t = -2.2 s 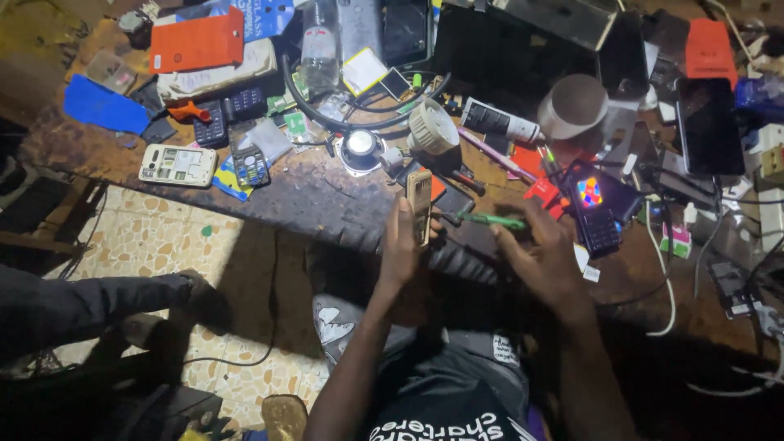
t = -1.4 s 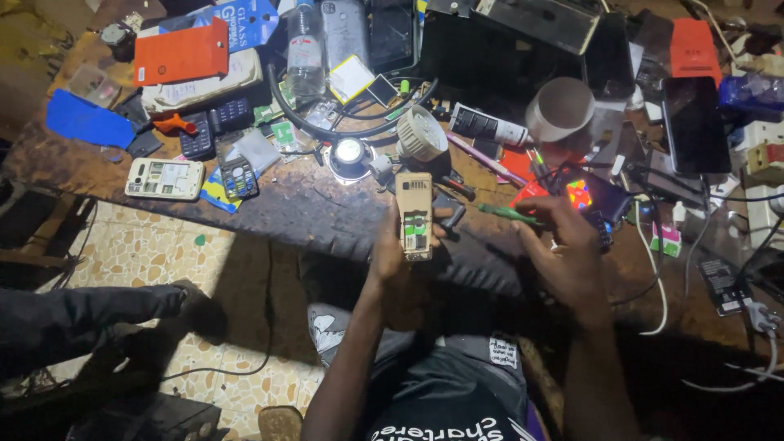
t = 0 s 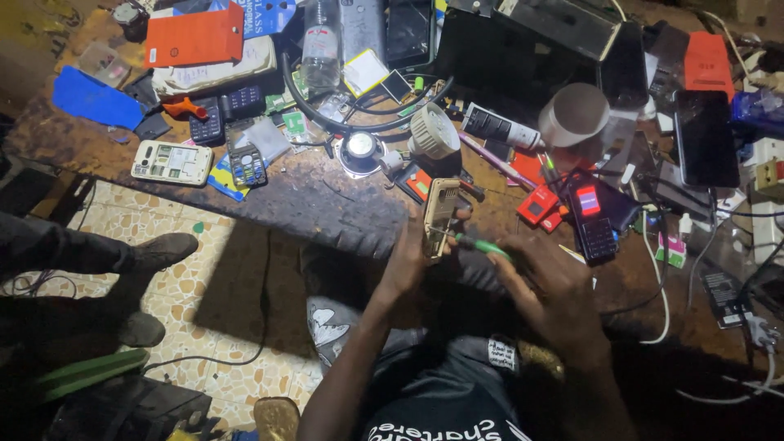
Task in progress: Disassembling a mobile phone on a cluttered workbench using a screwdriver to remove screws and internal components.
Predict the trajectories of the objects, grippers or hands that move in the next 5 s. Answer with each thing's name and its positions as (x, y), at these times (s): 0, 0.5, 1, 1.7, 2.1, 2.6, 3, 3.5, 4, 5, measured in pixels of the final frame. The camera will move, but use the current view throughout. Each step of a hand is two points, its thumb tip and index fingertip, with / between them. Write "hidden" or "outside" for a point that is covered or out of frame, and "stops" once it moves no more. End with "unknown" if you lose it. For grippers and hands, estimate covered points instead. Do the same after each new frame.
gold phone with open back: (439, 218) (437, 216) (432, 215) (408, 211) (404, 211) (407, 213) stops
green screwdriver: (478, 244) (496, 246) (493, 247) (482, 181) (491, 187) stops
black keypad phone with lit screen: (593, 220) (593, 220) (593, 220) (593, 220) (593, 220) (596, 220) (604, 212) (582, 217) (565, 206) (560, 210)
left hand: (409, 206)/(454, 208) (426, 210)/(446, 197) (437, 207)/(443, 184) (403, 207)/(423, 201) (392, 208)/(422, 210) (395, 211)/(420, 212) (399, 213)/(422, 214) (401, 217)/(423, 209) (400, 217)/(424, 216) (401, 217)/(425, 217)
right hand: (491, 260)/(495, 249) (491, 256)/(498, 244) (490, 260)/(494, 244) (497, 201)/(501, 191) (511, 202)/(516, 191) (567, 233)/(605, 217) (586, 228)/(593, 205) (573, 254)/(571, 210) (560, 243)/(556, 205) (546, 246)/(543, 213)

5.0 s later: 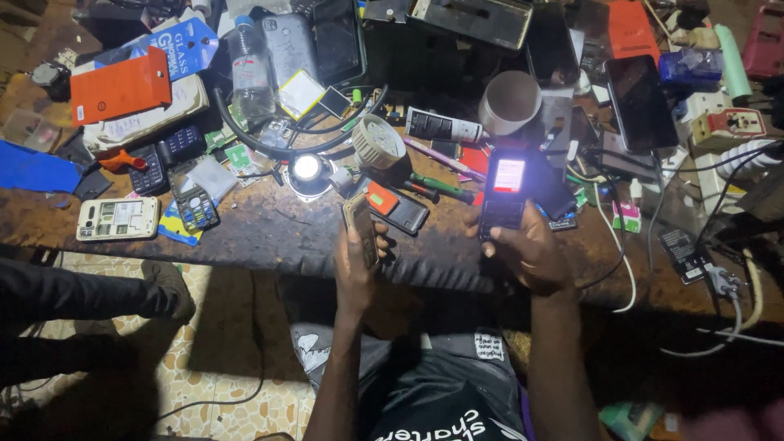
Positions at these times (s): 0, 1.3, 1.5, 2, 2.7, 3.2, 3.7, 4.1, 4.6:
black keypad phone with lit screen: (503, 196) (496, 203) (500, 205) (505, 208) (505, 214) (503, 213) (502, 209) stops
right hand: (498, 234)/(490, 202) (482, 240)/(482, 209) (486, 235)/(481, 200) (487, 242)/(487, 213) (495, 225)/(490, 219) (488, 220)/(490, 217) (486, 217)/(490, 215) (485, 215)/(488, 213) (482, 214)/(485, 210)

